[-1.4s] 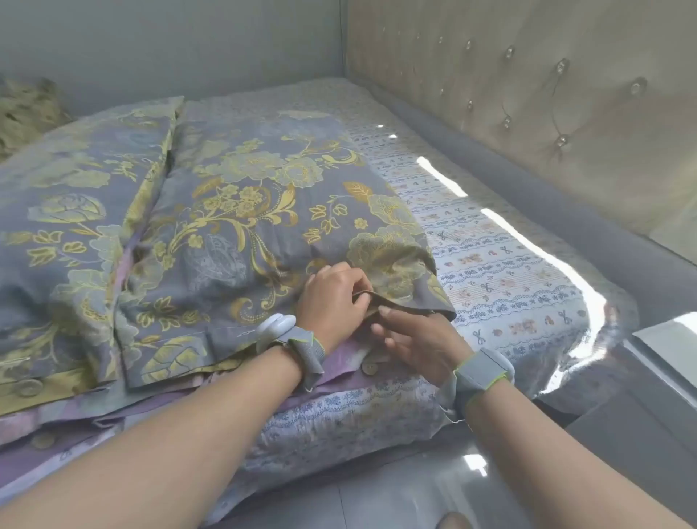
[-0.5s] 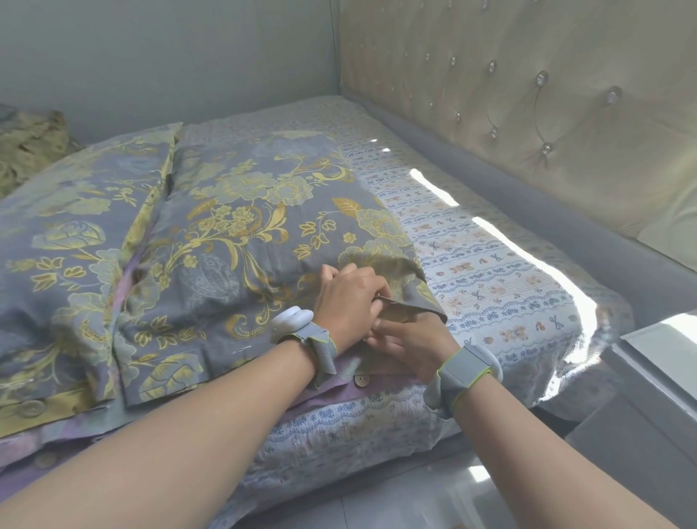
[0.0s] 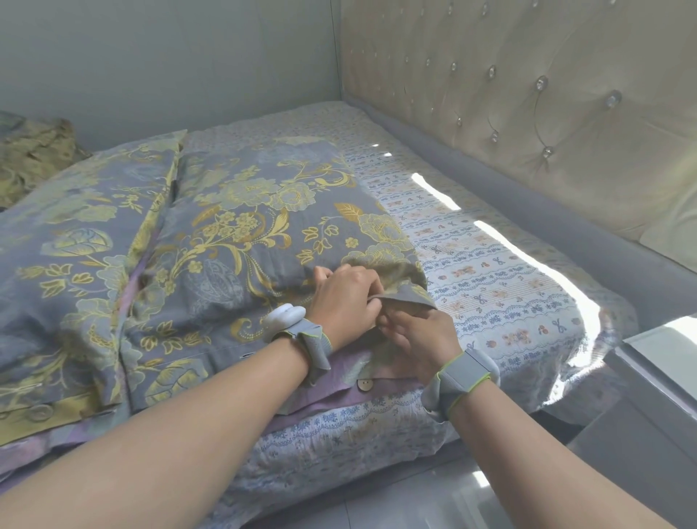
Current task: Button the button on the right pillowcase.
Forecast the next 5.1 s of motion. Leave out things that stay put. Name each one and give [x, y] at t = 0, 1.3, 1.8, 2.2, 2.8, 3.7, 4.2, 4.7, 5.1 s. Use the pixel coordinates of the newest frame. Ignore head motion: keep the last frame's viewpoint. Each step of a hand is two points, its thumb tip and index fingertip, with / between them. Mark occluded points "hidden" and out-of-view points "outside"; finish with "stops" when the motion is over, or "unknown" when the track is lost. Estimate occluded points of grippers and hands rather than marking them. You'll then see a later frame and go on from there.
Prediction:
left hand: [376, 292]/[380, 295] [379, 286]/[379, 288] [379, 291]/[371, 296] [375, 293]/[372, 301] [338, 327]/[327, 320] [312, 326]/[311, 327] [303, 312]/[307, 312] [291, 307]/[298, 307] [294, 301]/[296, 307]
right hand: [386, 310]/[387, 307] [383, 288]/[376, 294] [386, 299]/[385, 299] [379, 303]/[391, 309] [384, 298]/[381, 300] [315, 344]/[318, 334] [298, 337]/[308, 342] [308, 323]/[313, 321] [310, 315]/[313, 316]

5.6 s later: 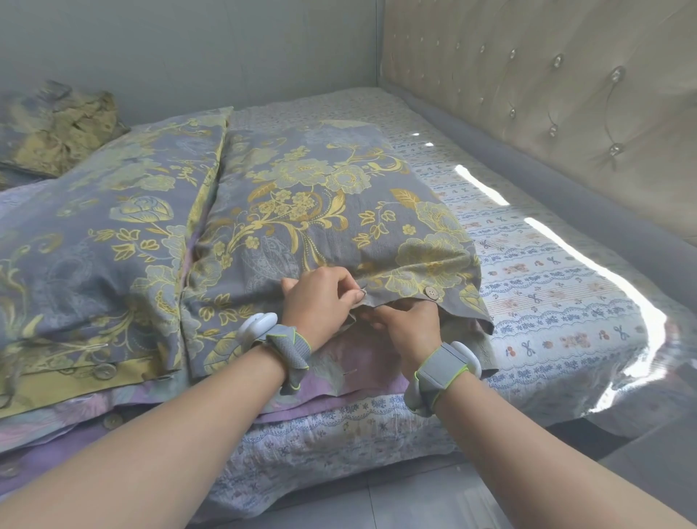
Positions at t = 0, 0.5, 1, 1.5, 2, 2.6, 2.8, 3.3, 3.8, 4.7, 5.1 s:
left hand: [362, 283]/[355, 289] [354, 277]/[349, 285] [359, 303]/[353, 306] [357, 301]/[357, 313] [309, 343]/[297, 339] [295, 339]/[296, 332] [290, 343]/[290, 335] [292, 327]/[296, 332] [290, 324]/[296, 338] [290, 332]/[283, 329] [285, 319]/[286, 326]
right hand: [368, 308]/[369, 307] [354, 302]/[352, 303] [371, 299]/[369, 303] [368, 306]/[373, 316] [347, 315]/[339, 348] [293, 346]/[294, 319] [302, 321]/[294, 317] [296, 306]/[300, 310] [285, 312]/[288, 308] [288, 323]/[287, 323] [287, 331]/[289, 327]

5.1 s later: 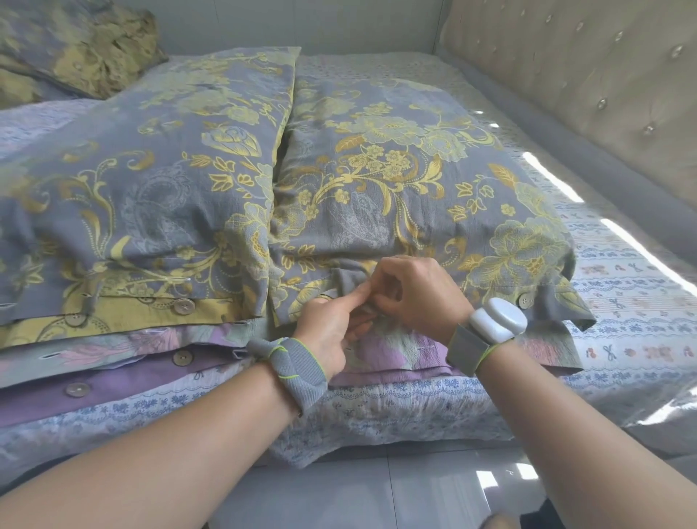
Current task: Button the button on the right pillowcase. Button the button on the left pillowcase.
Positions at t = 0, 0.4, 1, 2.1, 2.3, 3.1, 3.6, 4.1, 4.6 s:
grey and gold floral pillow: [160, 168] [160, 168] [160, 168] [160, 168] [160, 168] [158, 178] [155, 178] [143, 174] [140, 174]
left hand: [374, 283]/[371, 290] [365, 296]/[359, 296] [366, 295]/[355, 305] [210, 324]/[224, 311] [172, 329]/[170, 328] [188, 317]/[176, 311] [177, 282]/[180, 284] [164, 274]/[156, 282] [151, 268]/[133, 289]
right hand: [375, 296]/[377, 293] [374, 295]/[384, 292] [380, 288]/[380, 291] [218, 280]/[207, 277] [183, 284]/[168, 280] [204, 287]/[163, 262] [187, 270]/[176, 273] [161, 245]/[166, 250] [134, 242]/[146, 255]

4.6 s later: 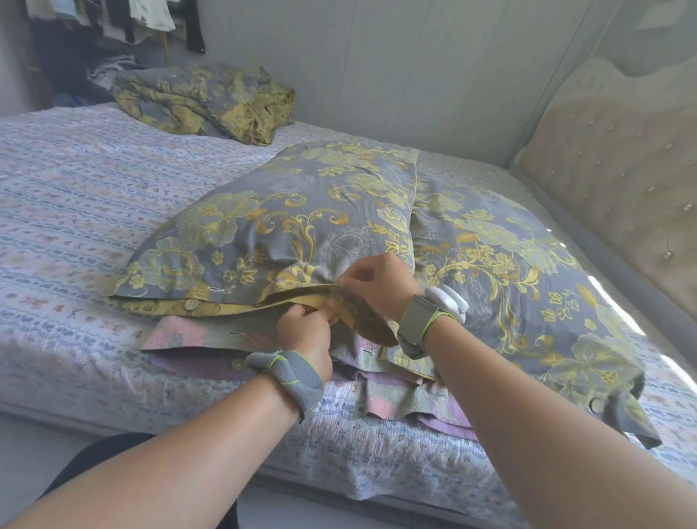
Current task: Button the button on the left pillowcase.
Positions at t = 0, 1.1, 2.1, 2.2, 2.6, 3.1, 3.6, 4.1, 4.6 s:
left hand: [339, 293]/[329, 305] [318, 292]/[320, 304] [250, 293]/[254, 296] [252, 293]/[254, 297] [260, 280]/[262, 293] [260, 279]/[258, 294] [262, 291]/[259, 289] [263, 271]/[268, 283] [258, 280]/[261, 286]
right hand: [341, 274]/[341, 284] [329, 291]/[336, 294] [268, 276]/[263, 270] [257, 290]/[262, 276] [270, 263]/[264, 265] [261, 266]/[259, 269] [267, 273]/[261, 272] [265, 281]/[265, 278] [264, 281]/[267, 276]

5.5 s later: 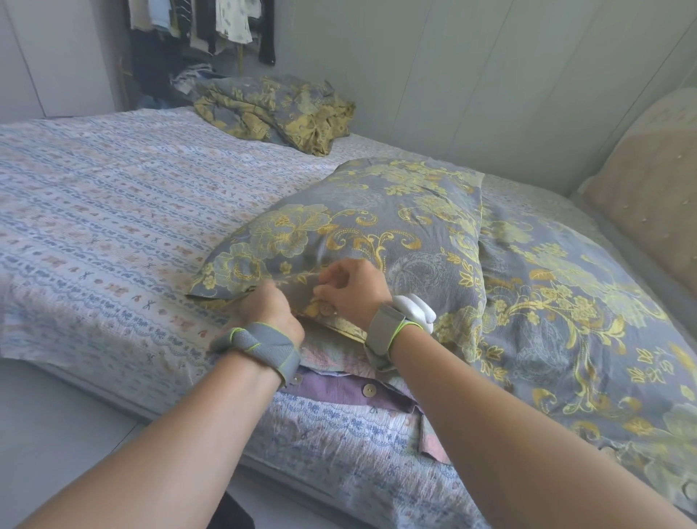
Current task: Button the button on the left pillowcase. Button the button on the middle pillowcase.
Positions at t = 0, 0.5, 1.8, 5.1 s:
purple and pink floral pillowcase: [332, 363] [332, 363] [332, 363] [297, 360]
left hand: [271, 287]/[274, 294] [255, 277]/[264, 275] [265, 276]/[266, 286] [288, 383]/[290, 388]
right hand: [318, 286]/[321, 282] [272, 276]/[274, 264] [276, 255]/[263, 257] [301, 346]/[300, 339]

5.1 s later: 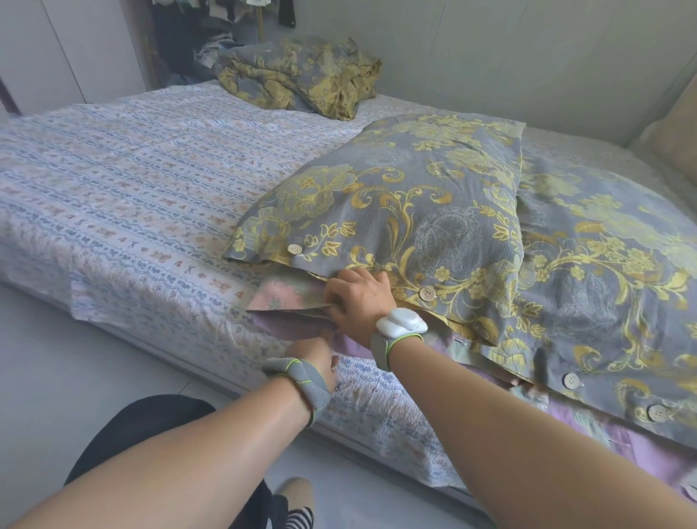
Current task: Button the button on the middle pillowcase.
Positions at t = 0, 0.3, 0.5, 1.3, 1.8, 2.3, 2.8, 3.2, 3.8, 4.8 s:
purple and pink floral pillowcase: [327, 316] [340, 321] [344, 321] [348, 319] [351, 324] [348, 321] [349, 322] [357, 318] [363, 318] [364, 315]
left hand: [320, 340]/[322, 344] [329, 328]/[329, 337] [335, 321]/[337, 326] [327, 306]/[328, 302] [333, 299]/[334, 301] [326, 310]/[323, 310] [316, 304]/[325, 303] [378, 332]/[377, 326] [379, 340]/[385, 333] [390, 326]/[390, 320]
right hand: [330, 304]/[329, 298] [335, 296]/[339, 294] [334, 295]/[340, 294] [338, 283]/[340, 288] [332, 301]/[339, 299] [336, 295]/[337, 290] [339, 300]/[329, 298] [397, 288]/[385, 287] [390, 341]/[391, 302] [397, 298]/[408, 310]

